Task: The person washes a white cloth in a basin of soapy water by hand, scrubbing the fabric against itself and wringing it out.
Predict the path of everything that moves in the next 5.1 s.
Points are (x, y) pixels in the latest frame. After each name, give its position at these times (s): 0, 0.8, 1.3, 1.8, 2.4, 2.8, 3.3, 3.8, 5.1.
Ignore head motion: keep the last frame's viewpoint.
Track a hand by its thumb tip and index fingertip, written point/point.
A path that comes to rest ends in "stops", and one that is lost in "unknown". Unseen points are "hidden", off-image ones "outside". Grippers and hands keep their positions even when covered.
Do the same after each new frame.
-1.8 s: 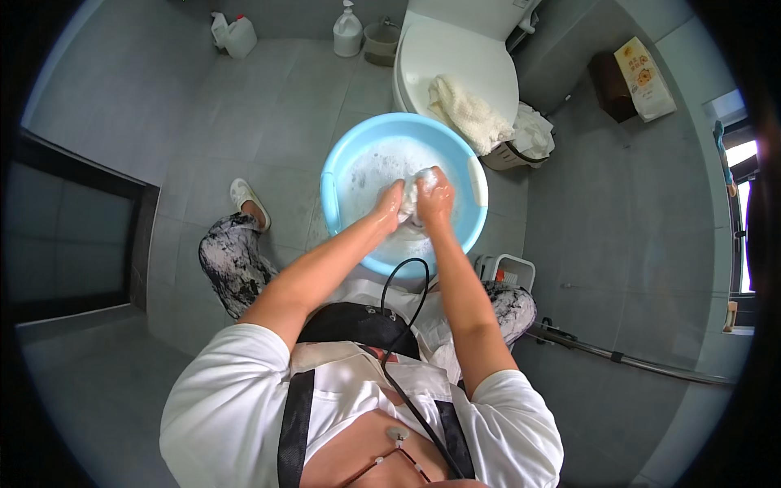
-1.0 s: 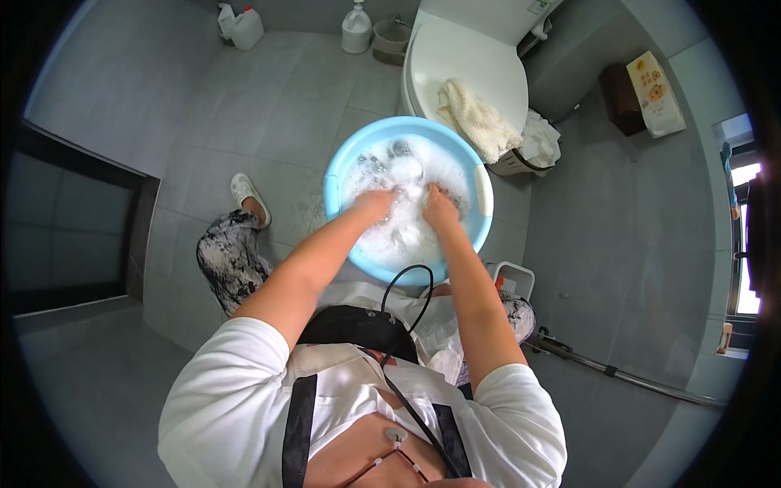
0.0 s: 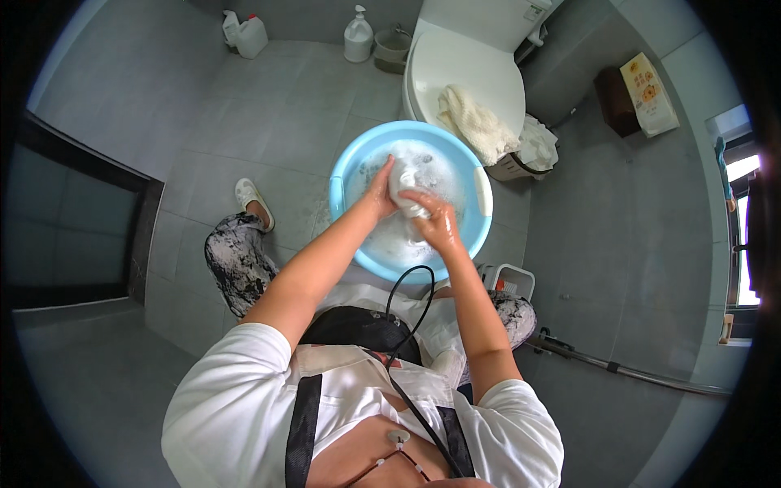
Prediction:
white cloth: (409, 193) (423, 184) (410, 187) (414, 200) (424, 200) (437, 168) (421, 182) hidden (420, 191)
left hand: (397, 158)/(416, 165) (390, 166)/(391, 159) (397, 191)/(399, 190) (403, 166)/(409, 165) (411, 172)/(429, 174) (419, 134)/(433, 134) (403, 178)/(391, 150) (395, 204)/(393, 184) (410, 159)/(417, 163)
right hand: (416, 215)/(405, 194) (448, 192)/(451, 182) (430, 212)/(430, 202) (422, 228)/(412, 201) (440, 178)/(440, 179) (422, 194)/(432, 179) (428, 183)/(444, 159) (420, 206)/(429, 200) (429, 184)/(436, 175)

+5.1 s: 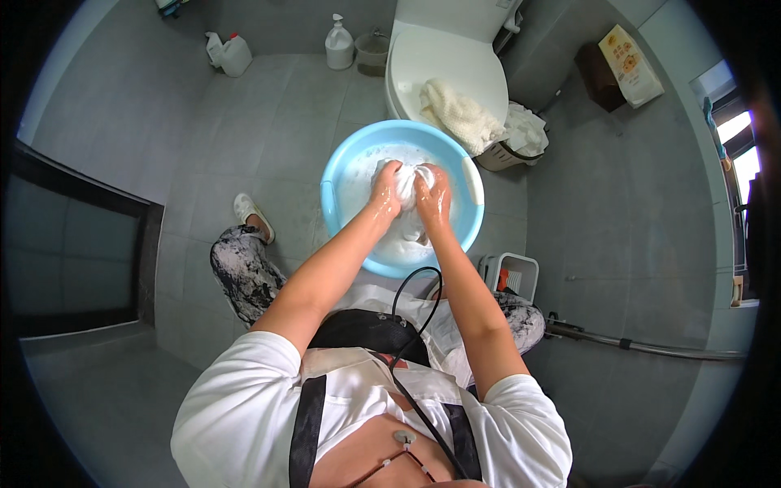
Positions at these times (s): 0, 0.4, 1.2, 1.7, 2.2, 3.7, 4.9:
white cloth: (409, 185) (410, 199) (410, 235) (418, 180) (408, 179) stops
left hand: (397, 156)/(404, 160) (401, 173)/(408, 176) (378, 207)/(386, 201) (395, 193)/(391, 169) (380, 167)/(388, 157) (394, 162)/(388, 157) (381, 151)/(398, 151)
right hand: (416, 177)/(423, 169) (417, 166)/(423, 169) (428, 213)/(422, 206) (437, 187)/(432, 161) (430, 186)/(425, 172) (429, 168)/(434, 158) (431, 181)/(419, 160)

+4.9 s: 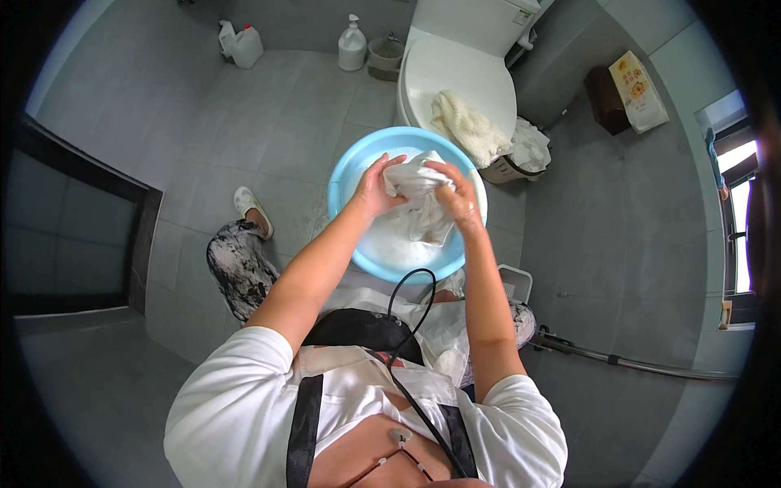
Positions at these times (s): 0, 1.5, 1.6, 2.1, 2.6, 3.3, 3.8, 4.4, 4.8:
white cloth: (416, 188) hidden (404, 214) (403, 189) (421, 187) (420, 177) (431, 179) (405, 199) (405, 198)
left hand: (390, 157)/(407, 158) (404, 198)/(401, 186) (397, 184)/(394, 179) (396, 159)/(401, 160) (409, 151)/(425, 161) (372, 143)/(386, 145) (412, 206)/(420, 162) (383, 207)/(391, 176) (387, 215)/(390, 202)
right hand: (440, 191)/(429, 169) (415, 203)/(415, 186) (412, 199)/(413, 189) (399, 197)/(415, 180) (444, 175)/(440, 173) (446, 192)/(448, 179) (450, 180)/(450, 152) (416, 209)/(423, 188) (413, 216)/(417, 208)

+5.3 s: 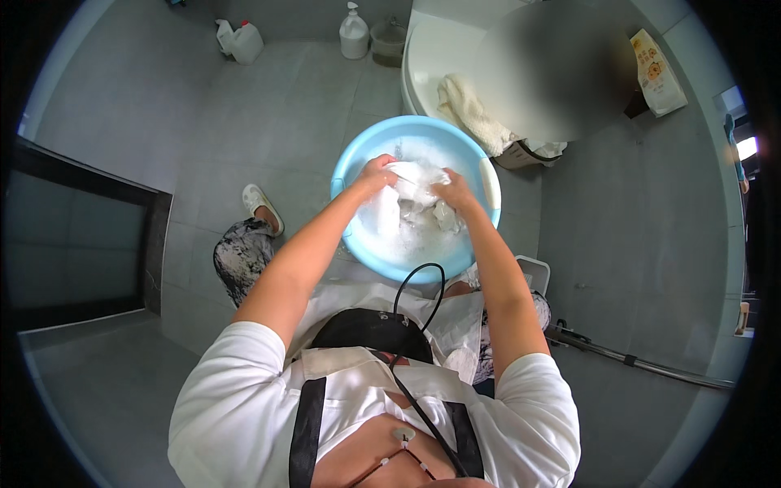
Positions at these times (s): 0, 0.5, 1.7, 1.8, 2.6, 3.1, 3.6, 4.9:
white cloth: (415, 190) (427, 188) (408, 197) (409, 203) (415, 185) (419, 190) (410, 179) (406, 215)
left hand: (395, 181)/(402, 166) (413, 145)/(428, 152) (397, 203)/(394, 187) (398, 206)/(393, 194) (397, 170)/(400, 149) (411, 159)/(418, 169) (393, 137)/(401, 144) (392, 181)/(388, 175)
right hand: (436, 188)/(434, 174) (407, 198)/(421, 173) (432, 208)/(425, 188) (431, 211)/(426, 194) (438, 174)/(440, 152) (429, 175)/(429, 176) (441, 173)/(432, 199) (430, 207)/(430, 205)

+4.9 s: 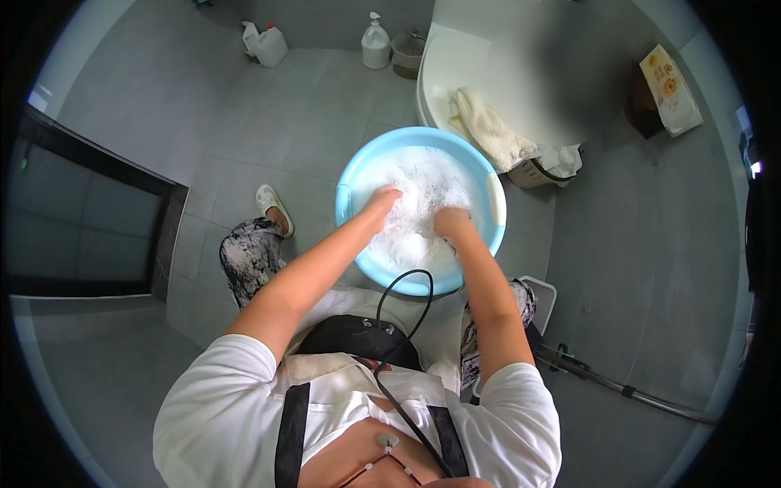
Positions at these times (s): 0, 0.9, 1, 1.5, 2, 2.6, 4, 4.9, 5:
white cloth: (412, 226) (420, 192) (423, 195) (437, 205) (426, 201) (426, 239) (429, 208) (427, 201) (427, 201)
left hand: (400, 191)/(398, 185) (403, 162)/(419, 167) (409, 166)/(422, 169) (413, 169)/(423, 174) (403, 215)/(407, 193) (404, 225)/(409, 217) (413, 175)/(432, 177) (402, 173)/(415, 173) (407, 174)/(418, 175)
right hand: (437, 220)/(438, 218) (417, 192)/(433, 166) (420, 189)/(434, 170) (466, 165)/(446, 174) (442, 220)/(452, 196) (439, 220)/(446, 203) (446, 226)/(442, 211) (449, 222)/(437, 195) (445, 222)/(439, 192)

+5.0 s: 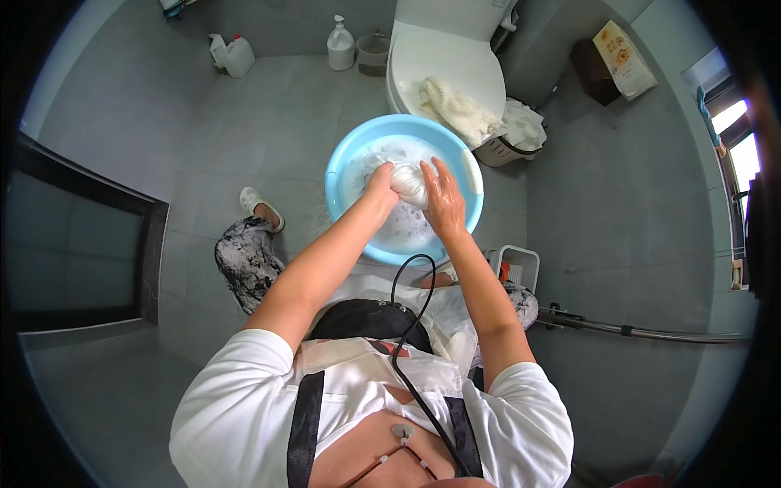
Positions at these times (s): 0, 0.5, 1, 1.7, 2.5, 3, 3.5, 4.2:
white cloth: (409, 182) (401, 165) (406, 185) (403, 176) (400, 170) (395, 161) (406, 164) (402, 170)
left hand: (387, 159)/(396, 160) (392, 157)/(389, 149) (380, 185)/(389, 197) (398, 162)/(406, 160) (378, 153)/(390, 152) (399, 153)/(394, 150) (409, 151)/(409, 143) (405, 154)/(407, 150)
right hand: (429, 198)/(422, 169) (404, 207)/(403, 198) (425, 202)/(434, 183) (415, 208)/(416, 198) (428, 190)/(415, 171) (408, 195)/(416, 181) (411, 206)/(402, 201) (403, 210)/(397, 208)

